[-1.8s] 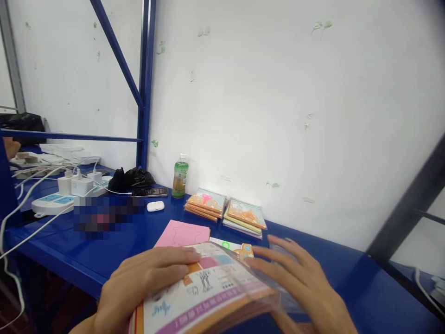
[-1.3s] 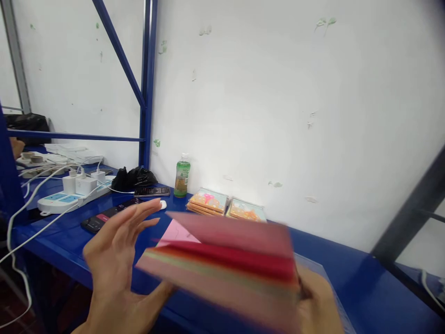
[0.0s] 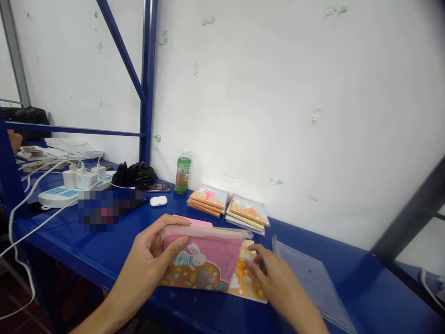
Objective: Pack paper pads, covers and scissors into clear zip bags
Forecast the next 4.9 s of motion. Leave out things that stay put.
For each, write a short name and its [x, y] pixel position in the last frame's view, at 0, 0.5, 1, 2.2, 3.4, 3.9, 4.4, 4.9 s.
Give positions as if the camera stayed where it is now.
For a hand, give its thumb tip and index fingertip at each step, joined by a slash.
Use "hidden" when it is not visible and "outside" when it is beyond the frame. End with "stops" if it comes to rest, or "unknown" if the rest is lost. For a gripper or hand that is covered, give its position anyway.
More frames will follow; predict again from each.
pink paper pad: [205, 252] [203, 254] [208, 258] [191, 236] [212, 263] [213, 266] [215, 184] [216, 194]
orange rabbit cover: [195, 271] [192, 272] [196, 280] [180, 257] [202, 284] [202, 284] [209, 196] [212, 198]
clear zip bag: [203, 258] [200, 259] [205, 264] [187, 242] [207, 270] [210, 271] [212, 189] [214, 195]
orange scissors: [245, 260] [251, 253] [247, 253] [193, 265] [210, 292] [211, 293] [212, 199] hidden
left hand: [195, 233]/[190, 226] [194, 233]/[189, 231] [198, 243]/[195, 235] [183, 223]/[178, 209] [194, 248]/[179, 262] [192, 245]/[172, 266] [212, 169]/[210, 167] [213, 181]/[211, 176]
right hand: [249, 261]/[245, 253] [261, 251]/[261, 252] [266, 258]/[260, 253] [238, 251]/[234, 244] [242, 257]/[251, 265] [243, 248]/[262, 270] [280, 236]/[266, 239] [271, 236]/[264, 251]

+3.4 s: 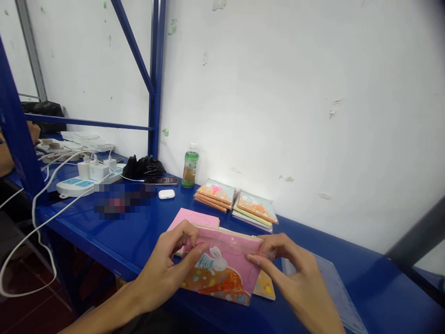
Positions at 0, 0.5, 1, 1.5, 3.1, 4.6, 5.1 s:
pink paper pad: [224, 258] [226, 261] [223, 178] [223, 189] stops
orange rabbit cover: [216, 278] [216, 279] [217, 191] stops
clear zip bag: [221, 265] [224, 266] [220, 184] [221, 190] stops
orange scissors: [221, 286] [221, 287] [219, 194] hidden hidden hidden hidden
pink paper pad: [193, 223] [193, 223] [193, 223] [193, 223] [197, 239] [197, 244] [200, 219]
orange rabbit cover: [261, 283] [261, 283] [261, 283] [261, 283] [261, 283] [261, 283] [244, 265]
left hand: [204, 242]/[189, 254] [201, 238]/[182, 258] [220, 163]/[217, 162] [220, 176]/[218, 170] unknown
right hand: [252, 253]/[261, 261] [253, 244]/[274, 267] [294, 234]/[278, 236] [283, 233]/[275, 248] [229, 247]/[212, 238] [259, 255]/[273, 286] [258, 255]/[270, 279]

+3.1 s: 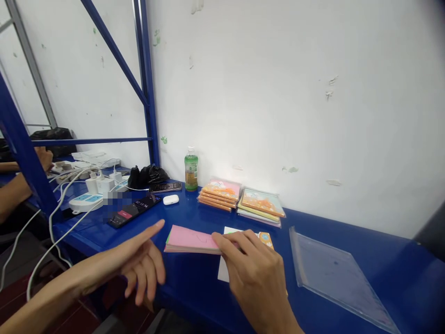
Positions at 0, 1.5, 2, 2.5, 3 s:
pink paper pad: [195, 240] [198, 246] [200, 220] [203, 227] [204, 227]
orange rabbit cover: [243, 247] [243, 247] [240, 263] [235, 256] [261, 233]
right hand: [229, 245]/[210, 238] [266, 252]/[284, 282] [264, 252]/[280, 276] [270, 247]/[281, 265] [292, 226]/[317, 253]

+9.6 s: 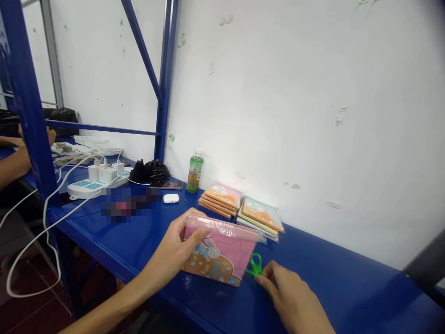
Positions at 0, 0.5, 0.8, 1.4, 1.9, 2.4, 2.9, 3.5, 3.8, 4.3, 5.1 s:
pink paper pad: [220, 247] [223, 247] [228, 251] [228, 255] [229, 260] [232, 259] [230, 258] [226, 253] [237, 259] [259, 237] [234, 180]
orange rabbit cover: [211, 264] [213, 263] [221, 269] [226, 276] [225, 277] [226, 275] [224, 275] [225, 277] [229, 275] [246, 255] [223, 192]
clear zip bag: [218, 250] [221, 250] [228, 254] [227, 259] [228, 261] [229, 260] [226, 260] [229, 257] [236, 262] [267, 237] [233, 182]
green scissors: [256, 268] [278, 250] [275, 259] [272, 243] [266, 247] [273, 244] [268, 245] [238, 262] [230, 273] [269, 246] [234, 188]
left hand: [212, 228]/[207, 229] [213, 227]/[208, 229] [214, 231]/[210, 235] [224, 246]/[221, 241] [229, 253]/[228, 247] [230, 255]/[224, 244] [227, 255]/[224, 243] [228, 258]/[224, 240] [226, 248]/[222, 225] [221, 231]/[213, 230] [228, 162]/[223, 167]
right hand: [265, 273]/[266, 286] [288, 258]/[285, 244] [271, 260]/[278, 271] [262, 244]/[273, 240] [260, 246]/[258, 244] [270, 245]/[281, 238] [267, 246]/[276, 241] [244, 262]/[233, 258] [275, 250]/[274, 237] [269, 246]/[266, 253] [291, 234]/[288, 233]

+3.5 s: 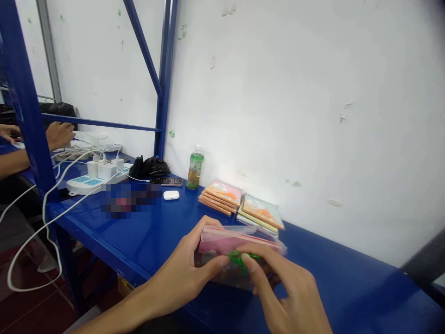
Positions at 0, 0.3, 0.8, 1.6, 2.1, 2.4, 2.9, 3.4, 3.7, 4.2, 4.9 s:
pink paper pad: [229, 250] [239, 256] [243, 242] [232, 179] [233, 185] [229, 184] stops
orange rabbit cover: [228, 275] [231, 273] [235, 258] [221, 190] [234, 192] [224, 187] stops
clear zip bag: [235, 255] [237, 260] [240, 247] [228, 183] [232, 186] [227, 185] stops
green scissors: [243, 260] [233, 272] [259, 250] [230, 188] [235, 187] [233, 185] [229, 181] stops
light blue paper pad: [264, 207] [264, 207] [264, 207] [264, 207] [264, 207] [262, 203] [284, 203] [253, 243] [248, 240] [247, 246] [222, 221]
orange rabbit cover: [261, 213] [261, 213] [261, 213] [261, 213] [261, 213] [259, 211] [282, 215] [260, 265] [260, 262] [258, 266] [230, 239]
clear zip bag: [263, 210] [263, 210] [263, 210] [263, 210] [263, 210] [261, 207] [284, 208] [258, 255] [254, 248] [255, 254] [339, 275]
orange scissors: hidden hidden [278, 205] [278, 205] [278, 205] [268, 208] [294, 206] [276, 244] [268, 240] [261, 243] [235, 229]
left hand: [229, 254]/[225, 236] [228, 244]/[223, 222] [222, 227]/[213, 226] [230, 159]/[224, 163] [235, 202]/[239, 193] [230, 200]/[235, 192] [233, 196]/[235, 190] [240, 237]/[239, 229] [225, 224]/[219, 208] [227, 235]/[221, 240] [216, 221]/[209, 224]
right hand: [245, 259]/[235, 255] [278, 247]/[277, 235] [271, 243]/[268, 250] [293, 231]/[290, 230] [288, 213]/[290, 220] [274, 220]/[275, 221] [307, 211]/[301, 213] [287, 238]/[269, 242] [277, 242]/[262, 235] [271, 243]/[256, 239] [323, 254]/[321, 254]

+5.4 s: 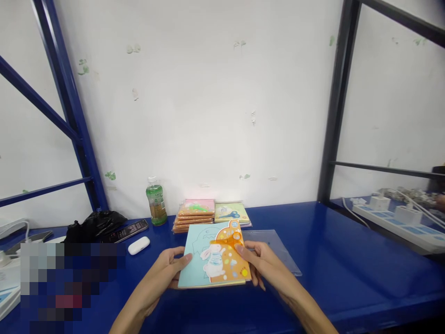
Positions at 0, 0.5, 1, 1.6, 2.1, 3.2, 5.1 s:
light blue paper pad: [207, 255] [159, 259] [166, 260] stops
orange scissors: [229, 241] [212, 251] [221, 249] stops
light green paper pad: [229, 211] [229, 211] [229, 211] [241, 214] [220, 255] [211, 253] [175, 315]
yellow rabbit cover: [234, 213] [234, 213] [234, 213] [247, 221] [235, 263] [227, 257] [251, 309]
clear zip bag: [231, 212] [231, 212] [231, 212] [242, 217] [226, 257] [269, 234] [283, 233]
blue scissors: [232, 214] [232, 214] [232, 214] [252, 220] [243, 251] [231, 247] [264, 294]
left hand: [201, 253]/[199, 252] [154, 261]/[149, 259] [167, 252]/[161, 261] [177, 239]/[177, 236] [207, 255]/[211, 250] [204, 252]/[205, 256] unknown
right hand: [234, 243]/[232, 258] [241, 235]/[243, 246] [245, 215]/[250, 214] [258, 208]/[262, 215] [245, 233]/[236, 242] [276, 222]/[274, 220] [268, 249]/[278, 257]

